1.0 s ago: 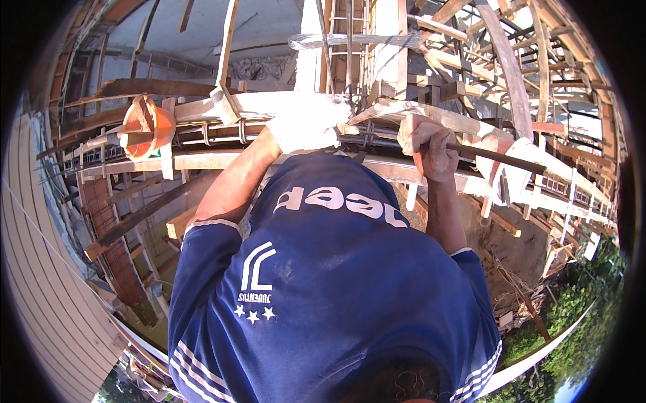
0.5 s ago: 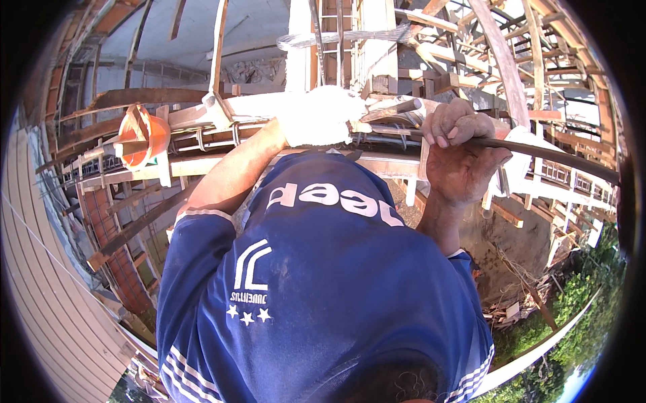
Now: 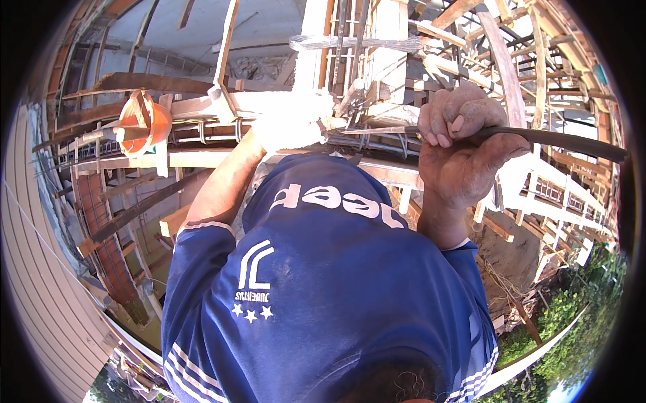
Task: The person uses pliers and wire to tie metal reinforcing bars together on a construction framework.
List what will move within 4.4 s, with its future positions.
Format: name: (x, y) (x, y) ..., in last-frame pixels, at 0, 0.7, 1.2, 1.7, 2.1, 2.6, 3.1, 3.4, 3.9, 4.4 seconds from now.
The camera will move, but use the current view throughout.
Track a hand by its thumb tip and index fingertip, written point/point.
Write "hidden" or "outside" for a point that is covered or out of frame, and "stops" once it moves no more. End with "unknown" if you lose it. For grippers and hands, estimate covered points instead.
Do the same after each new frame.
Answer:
long dark steel rebar: (485, 132) (484, 148) (492, 198) (475, 113) (487, 146) (473, 123) (491, 174) (484, 144) (450, 57) (475, 77)
shorter steel rebar: (348, 99) (347, 100) (352, 97) (343, 107) (355, 114) (360, 116) (361, 104) (363, 106) (364, 102) (368, 100)
left hand: (323, 127)/(335, 114) (326, 131)/(337, 110) (335, 125)/(341, 115) (316, 115)/(321, 99) (305, 127)/(308, 124) (357, 134)/(355, 112) (336, 125)/(337, 112) (338, 127)/(343, 108) (348, 124)/(344, 104) (336, 124)/(345, 103)
right hand: (532, 144)/(455, 127) (538, 174)/(435, 153) (503, 216)/(429, 216) (496, 122)/(427, 110) (518, 163)/(429, 145) (484, 136)/(403, 139) (512, 198)/(456, 175) (510, 160)/(463, 134) (483, 63)/(431, 74) (508, 89)/(433, 81)

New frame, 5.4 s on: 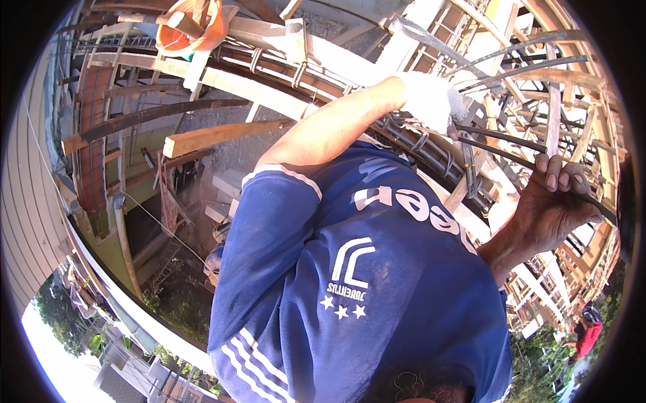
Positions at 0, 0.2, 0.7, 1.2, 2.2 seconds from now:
long dark steel rebar: (545, 171) (539, 181) (535, 177) (532, 199) (461, 208)
shorter steel rebar: (500, 136) (503, 136) (482, 138) (469, 132) (452, 176)
left hand: (446, 132)/(457, 126) (447, 129)/(460, 122) (450, 139)/(443, 120) (450, 136)/(434, 121) (394, 109)/(389, 105)
right hand: (597, 230)/(583, 186) (605, 262)/(594, 216) (579, 213)/(547, 169) (580, 242)/(544, 211) (413, 119)/(412, 120)

